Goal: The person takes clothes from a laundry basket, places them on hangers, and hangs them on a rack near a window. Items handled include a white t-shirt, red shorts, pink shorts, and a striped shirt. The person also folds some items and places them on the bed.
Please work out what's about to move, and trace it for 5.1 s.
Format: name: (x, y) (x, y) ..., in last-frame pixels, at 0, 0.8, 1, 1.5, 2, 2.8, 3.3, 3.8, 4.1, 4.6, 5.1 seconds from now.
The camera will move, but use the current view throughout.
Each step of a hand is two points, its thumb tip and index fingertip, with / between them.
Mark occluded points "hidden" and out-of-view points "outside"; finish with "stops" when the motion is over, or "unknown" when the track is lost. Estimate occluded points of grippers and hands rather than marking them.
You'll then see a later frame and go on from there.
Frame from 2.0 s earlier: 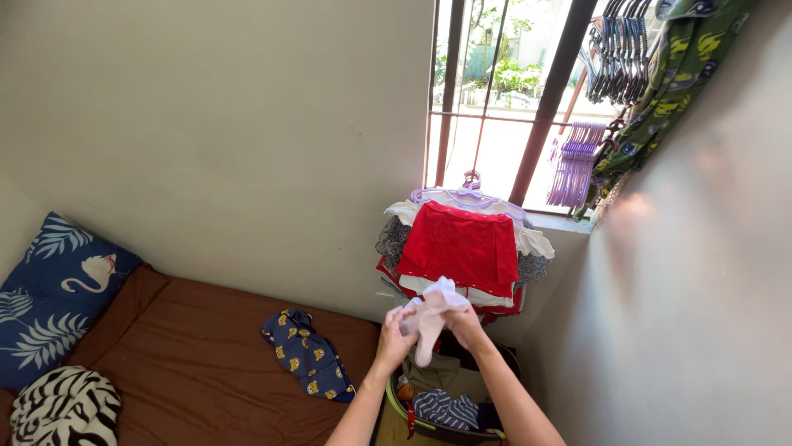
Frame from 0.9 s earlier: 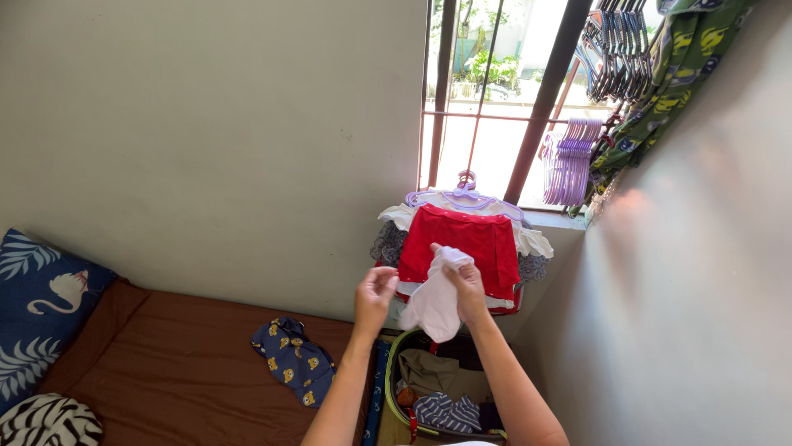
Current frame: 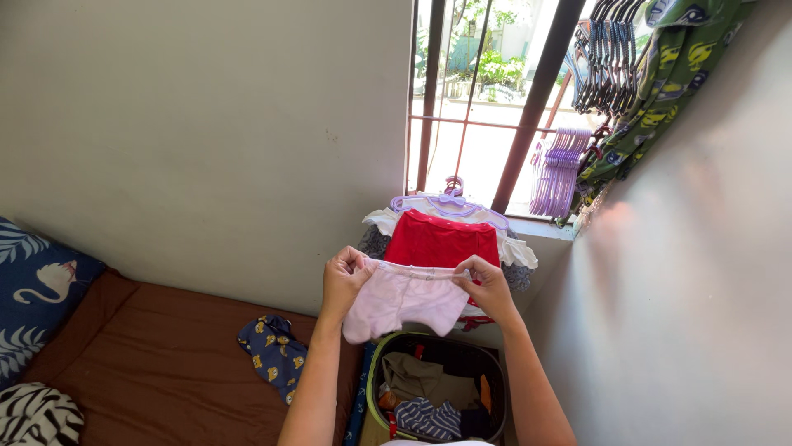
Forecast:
pale pink shorts: (406, 299) (441, 288) (448, 286) (448, 274) (463, 270) (461, 294) (443, 288) (431, 288) (430, 291) (429, 289) (437, 284)
purple plastic hanger with bow: hidden hidden hidden hidden hidden hidden hidden hidden hidden (554, 170) (572, 220)
left hand: (376, 261)/(367, 265) (398, 257)/(399, 255) (405, 264)/(415, 244) (415, 276)/(421, 232) (419, 280)/(431, 243) (433, 265)/(426, 263) (438, 257)/(434, 254) (431, 257)/(427, 256) (433, 257)/(428, 256) (431, 257)/(426, 256) (443, 248)/(440, 247)
right hand: (453, 280)/(456, 274) (489, 267)/(485, 263) (496, 279)/(483, 277) (491, 313)/(474, 265) (499, 295)/(499, 264) (510, 273)/(517, 277) (521, 208)/(536, 189) (547, 190)/(554, 183) (546, 185)/(549, 183) (559, 196)/(560, 196) (571, 269)/(566, 268)

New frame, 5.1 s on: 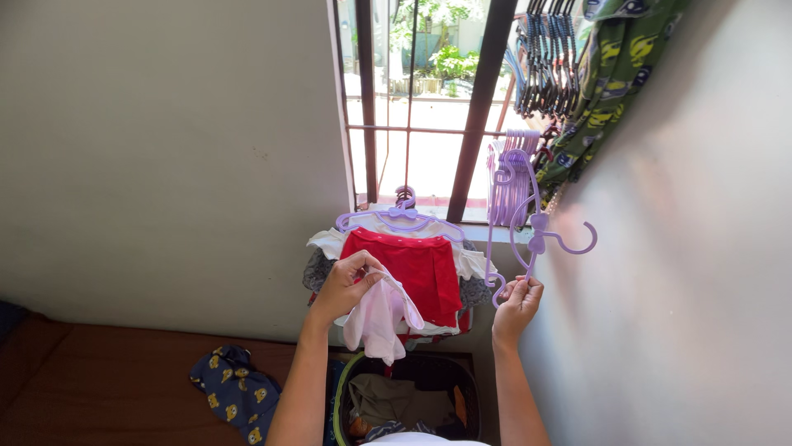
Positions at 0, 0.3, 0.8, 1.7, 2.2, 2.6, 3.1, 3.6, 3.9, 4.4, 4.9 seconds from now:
pale pink shorts: (380, 316) (390, 311) (389, 316) (381, 322) (385, 319) (373, 319) (395, 316) (403, 337) (404, 312) (394, 312) (390, 263)
purple plastic hanger with bow: (520, 229) (518, 239) (486, 254) (462, 264) (457, 267) (439, 276) (437, 278) (427, 278) (435, 256) (407, 239) (404, 206)
left hand: (384, 276)/(381, 274) (394, 268)/(392, 264) (400, 264)/(398, 261) (399, 266)/(397, 263) (400, 262)/(398, 258) (377, 255)/(374, 252) (371, 260)/(367, 256) (378, 271)/(376, 267) (372, 295)/(375, 285) (341, 336)/(355, 317) (339, 287)/(349, 261)
right hand: (523, 280)/(518, 279) (517, 294)/(512, 293) (482, 312)/(477, 311) (460, 322)/(456, 322) (448, 319)/(445, 320) (466, 316)/(461, 315) (494, 310)/(487, 302) (496, 299)/(489, 297) (508, 279)/(502, 281) (472, 245)/(466, 251) (458, 200)/(454, 206)

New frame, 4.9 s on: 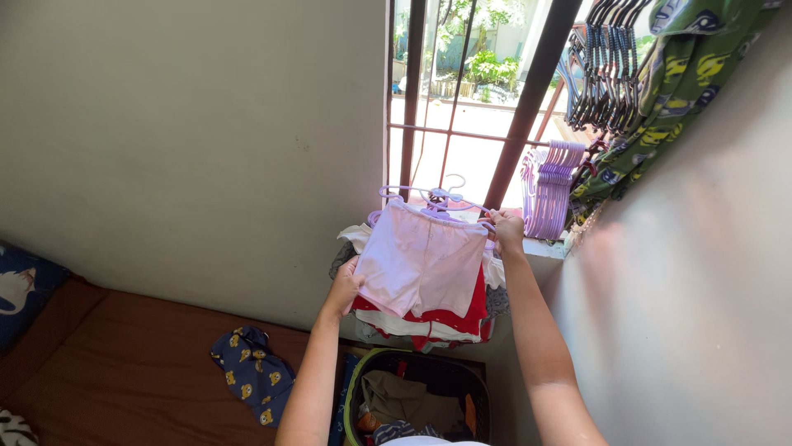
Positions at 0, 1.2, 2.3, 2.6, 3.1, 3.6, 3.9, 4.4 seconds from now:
pale pink shorts: (422, 261) (413, 279) stops
purple plastic hanger with bow: (436, 207) (428, 230) stops
left hand: (366, 280)/(378, 255) (350, 302)/(358, 294) (330, 346)/(336, 339) (328, 375)/(335, 368) (333, 401)/(340, 394) (354, 442)/(356, 433) outside/(360, 441) (368, 424)/(370, 420)
right hand: (492, 207)/(487, 212) (452, 294)/(452, 288) (445, 377)/(445, 376) (432, 409)/(433, 406) (420, 439)/(421, 435) outside outside (385, 435)/(382, 428)

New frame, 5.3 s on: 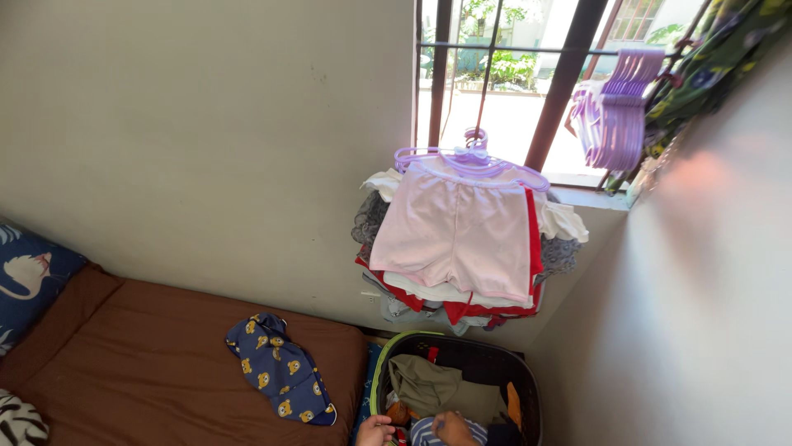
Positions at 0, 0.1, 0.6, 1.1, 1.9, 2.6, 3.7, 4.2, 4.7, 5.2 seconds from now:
blue and white striped shirt: (441, 432) (444, 443) outside (477, 393) (459, 369) (455, 268) (691, 273) outside outside hidden
teal garment with lettering: hidden hidden hidden outside (419, 428) stops
left hand: (392, 424)/(393, 417) (392, 425)/(395, 418) (424, 417)/(426, 399) (429, 335)/(429, 330) (419, 285)/(415, 263) (434, 308)/(421, 281) (477, 246)/(503, 251) (479, 249)/(493, 259) (538, 300)/(549, 304) (521, 297)/(536, 278)
right hand: (433, 432)/(426, 428) (435, 432)/(429, 427) (452, 386)/(445, 373) (498, 283)/(496, 270) (507, 218)/(500, 207) (562, 208)/(573, 204) (521, 335)/(524, 263) (568, 283)/(539, 289) (545, 312)/(536, 282) (561, 317)/(536, 287)

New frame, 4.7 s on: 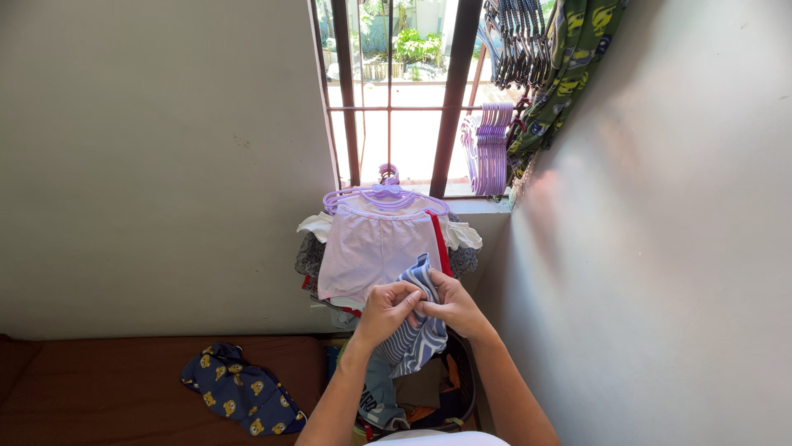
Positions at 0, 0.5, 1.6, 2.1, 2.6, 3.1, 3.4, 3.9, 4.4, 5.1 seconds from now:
blue and white striped shirt: (415, 322) (420, 351) (403, 313) (404, 301) (409, 296) (413, 308) (404, 308) (389, 289) (385, 290) (380, 288)
black plastic hanger: hidden hidden hidden hidden hidden hidden hidden hidden (506, 18) (514, 75)
left hand: (417, 295)/(424, 296) (405, 297)/(413, 283) (381, 291)/(394, 285) (366, 276)/(382, 245) (365, 283)/(377, 264) (360, 272)/(374, 249) (369, 271)/(384, 245) (362, 263)/(376, 239) (359, 257)/(372, 237) (351, 256)/(360, 236)
right hand: (419, 303)/(413, 285) (427, 305)/(411, 290) (434, 274)/(434, 254) (440, 282)/(420, 280) (443, 271)/(443, 246) (445, 323)/(428, 269) (455, 217)/(455, 199) (484, 60)/(502, 40) (505, 47)/(514, 31) (544, 125)/(547, 141)

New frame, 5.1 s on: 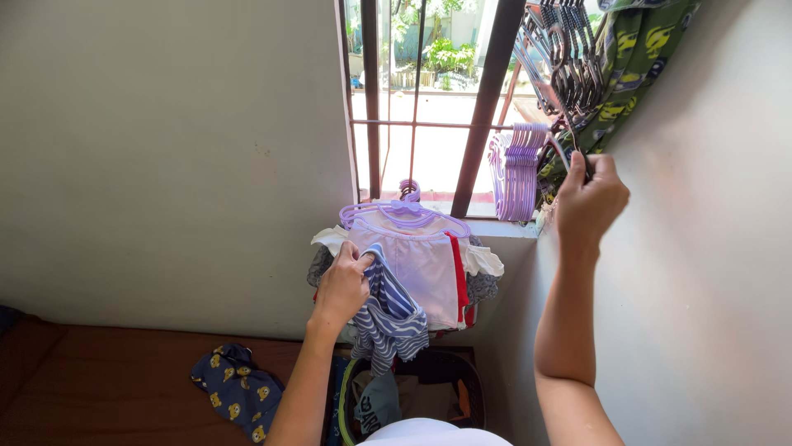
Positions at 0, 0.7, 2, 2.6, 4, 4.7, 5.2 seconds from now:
blue and white striped shirt: (390, 312) (379, 310) (372, 323) (398, 331) (418, 329) (426, 307) (422, 316)
black plastic hanger: (548, 99) (460, 273) (391, 269) (387, 283) (453, 274) (468, 237) (462, 233)
left hand: (362, 276)/(373, 256) (347, 269)/(363, 242) (356, 267)/(356, 263) (366, 287)/(357, 285) (318, 282)/(316, 261) (354, 347)/(358, 337) (340, 373)/(342, 369)
right hand: (578, 154)/(580, 171) (554, 308)/(559, 311) (445, 316)/(452, 307) (440, 315)/(441, 304) (534, 286)/(530, 286) (540, 272)/(539, 274) (531, 271)/(531, 272)

